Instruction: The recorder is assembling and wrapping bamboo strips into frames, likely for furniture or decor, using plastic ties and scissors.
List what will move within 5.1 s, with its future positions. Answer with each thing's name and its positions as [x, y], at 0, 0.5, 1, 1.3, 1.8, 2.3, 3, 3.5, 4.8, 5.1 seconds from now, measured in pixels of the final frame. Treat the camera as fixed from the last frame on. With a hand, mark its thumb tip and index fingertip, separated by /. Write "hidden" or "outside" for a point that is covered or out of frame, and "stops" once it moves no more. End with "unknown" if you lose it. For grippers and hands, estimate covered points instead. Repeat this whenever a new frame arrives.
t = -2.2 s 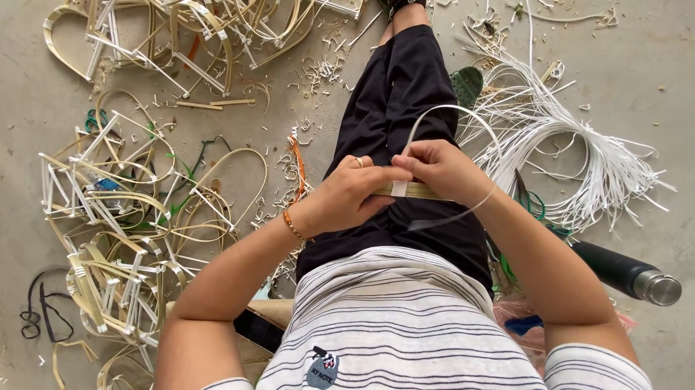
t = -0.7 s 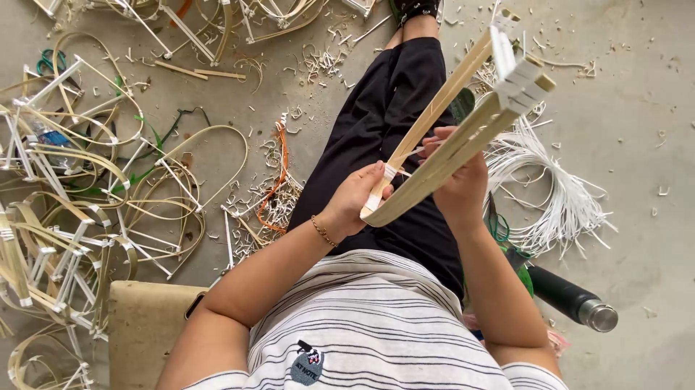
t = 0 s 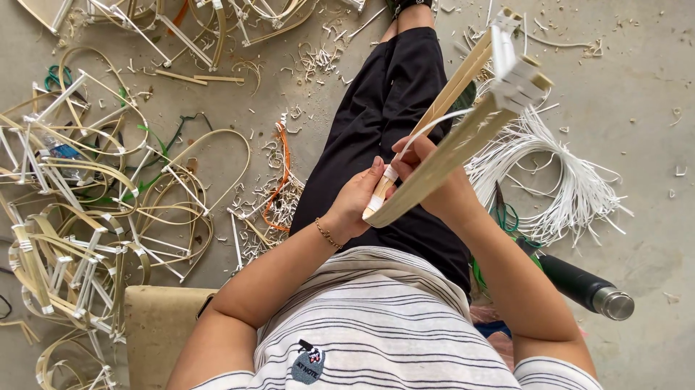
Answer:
bound U-shaped bamboo frame: [456, 130] [450, 128] [460, 166] [450, 158] [347, 50] [349, 50] [392, 91] [471, 122] [451, 136] [450, 136]
white plastic binding strip: [432, 124] [428, 123] [386, 199] [430, 155] [404, 183] [408, 204] [449, 181] hidden hidden hidden
green-handled scissors: [504, 214] [504, 214] [504, 214] [504, 214] [504, 214] [504, 214] [483, 219] [467, 232] [528, 212] [528, 212]
left hand: [377, 158]/[396, 175] [375, 157]/[402, 171] [376, 169]/[395, 203] [372, 165]/[399, 188] [351, 81]/[369, 78] [352, 82]/[361, 81] [433, 142]/[443, 140] [451, 158]/[459, 140] [434, 147]/[456, 164] [434, 149]/[440, 160]
right hand: [395, 166]/[398, 149] [397, 156]/[405, 160] [395, 203]/[389, 195] [388, 201]/[390, 191] [466, 275]/[461, 282] [477, 323]/[470, 327] [484, 220]/[493, 209] [455, 241]/[457, 213] [503, 162]/[472, 161] [500, 163]/[472, 160]

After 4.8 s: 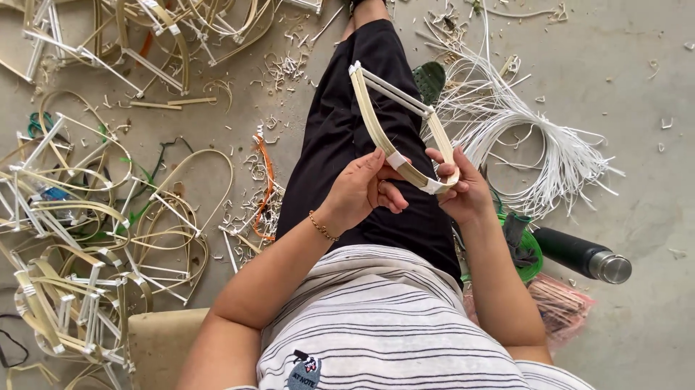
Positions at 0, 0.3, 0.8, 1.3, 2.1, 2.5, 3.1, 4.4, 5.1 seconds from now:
bound U-shaped bamboo frame: [400, 132] [401, 132] [427, 132] [405, 159] [443, 204] [415, 217] [408, 233] [382, 210] [274, 214]
red-handled pruning shears: hidden hidden hidden hidden hidden hidden hidden [437, 211] [450, 259]
left hand: [375, 150]/[403, 163] [380, 151]/[391, 160] [361, 142]/[362, 125] [340, 117]/[340, 98] [442, 133]/[453, 114] [450, 130]/[469, 111] [404, 224]/[400, 228] [381, 186]/[393, 156] [330, 154]/[335, 136]
right hand: [464, 148]/[432, 151] [461, 149]/[433, 150] [453, 180]/[451, 152] [431, 222]/[433, 190] [431, 190]/[415, 173] [422, 186]/[419, 163] [435, 222]/[435, 246] [445, 236]/[452, 230] [454, 280]/[460, 268]

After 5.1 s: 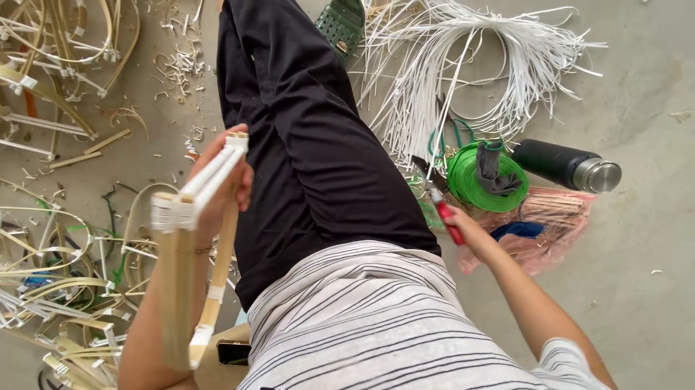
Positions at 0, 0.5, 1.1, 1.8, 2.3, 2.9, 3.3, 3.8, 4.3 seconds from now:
bound U-shaped bamboo frame: [201, 244] [244, 246] [239, 258] [290, 295] [310, 298] [310, 299] [289, 275] [83, 93] hidden
red-handled pruning shears: [438, 198] [446, 181] [445, 198] [412, 187] [377, 197] [378, 196] [367, 170] [474, 122] hidden
left hand: [239, 157]/[242, 130] [279, 177]/[283, 140] [295, 165]/[314, 146] [305, 185]/[321, 167] [316, 192]/[328, 180] [324, 194]/[334, 184] [314, 180]/[329, 175] [30, 97]/[70, 97] [241, 191]/[241, 192]
right hand: [444, 221]/[448, 205] [454, 208]/[450, 208] [446, 231]/[448, 222] [406, 236]/[397, 200] [392, 251]/[372, 186] [396, 246]/[368, 186] [386, 210]/[377, 187] [469, 150]/[487, 147] [342, 25]/[357, 2]

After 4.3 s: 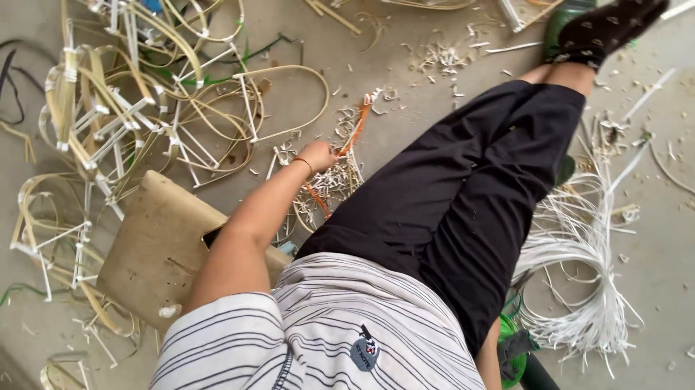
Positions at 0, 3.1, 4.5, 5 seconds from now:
bamboo arch with white crossbar: hidden [621, 283] [524, 341] [499, 308]
bamboo arch with white crossbar: hidden [342, 123] [524, 295] [503, 256]
left hand: [335, 155]/[331, 154] [343, 169]/[346, 162] [590, 283]/[625, 262] [531, 220]/[557, 200]
right hand: [530, 183]/[547, 183] outside [668, 378]/[682, 334] [598, 283]/[591, 253]

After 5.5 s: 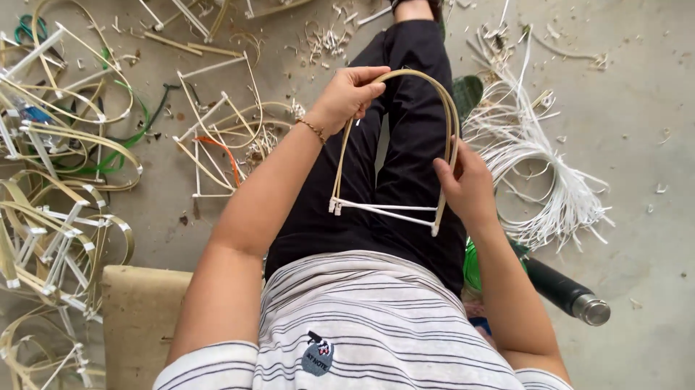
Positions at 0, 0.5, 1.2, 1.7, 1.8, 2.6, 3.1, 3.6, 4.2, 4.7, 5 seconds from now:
bamboo arch with white crossbar: [395, 157] [389, 143] [385, 138] [384, 140] [384, 140] [388, 142] [383, 140] [384, 139] [386, 140] [386, 137] [385, 133]
bamboo arch with white crossbar: [391, 146] [387, 137] [384, 134] [383, 136] [383, 136] [380, 137] [382, 137] [384, 137] [385, 138] [386, 135] [385, 131]
left hand: [381, 84]/[389, 70] [349, 128]/[338, 115] [343, 166]/[334, 143] [343, 167]/[332, 142] [343, 167]/[333, 142] [347, 142]/[335, 104] [341, 161]/[332, 131] [342, 163]/[332, 134] [341, 162]/[330, 132] [336, 158]/[326, 129] [336, 155]/[325, 124]
right hand: [436, 164]/[455, 135] [436, 173]/[447, 145] [437, 164]/[441, 131] [437, 163]/[440, 131] [437, 164]/[440, 131] [444, 158]/[447, 126] [436, 163]/[441, 131] [436, 164]/[439, 130] [437, 162]/[439, 128] [434, 160]/[434, 153] [435, 160]/[435, 153]

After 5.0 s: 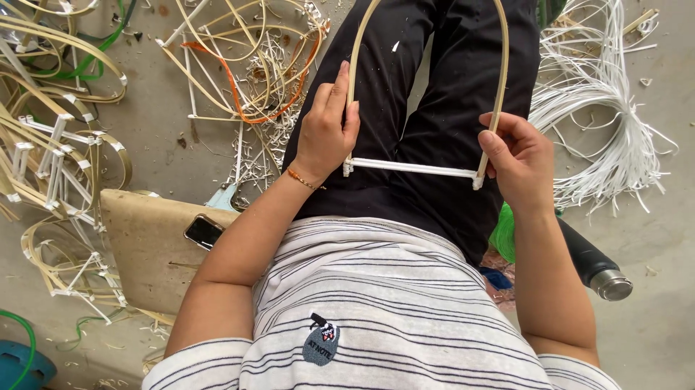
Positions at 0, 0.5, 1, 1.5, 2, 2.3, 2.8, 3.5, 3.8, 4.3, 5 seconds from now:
green-handled scissors: hidden hidden hidden hidden hidden [686, 207] [686, 207] [686, 207] [686, 207] [686, 207] [533, 156]
bamboo arch with white crossbar: [424, 87] [501, 41] [469, 65] [476, 78] [494, 97] [510, 65] outside stops
bamboo arch with white crossbar: [424, 83] [502, 36] [476, 54] [484, 68] [505, 87] [536, 56] outside stops
long white plastic strip: hidden hidden hidden hidden hidden hidden hidden [517, 74] [552, 140] [593, 129] [614, 63]
left hand: [355, 106]/[345, 63] [407, 61]/[404, 55] [399, 54]/[399, 35] [415, 68]/[415, 34] [441, 76]/[459, 48] [383, 52]/outside [423, 160]/[423, 144] [449, 288]/[440, 285] [522, 221]/[585, 165] [521, 172]/[518, 183] [505, 141]/[503, 145]
right hand: [482, 133]/[483, 120] [540, 121]/[553, 102] [500, 110]/[513, 98] [496, 119]/[509, 105] [568, 118]/[639, 85] [571, 101]/[568, 100] [520, 96]/[521, 90] [527, 80]/[520, 82] [553, 142]/[543, 141] [602, 126]/[590, 119] [499, 166]/[523, 155]

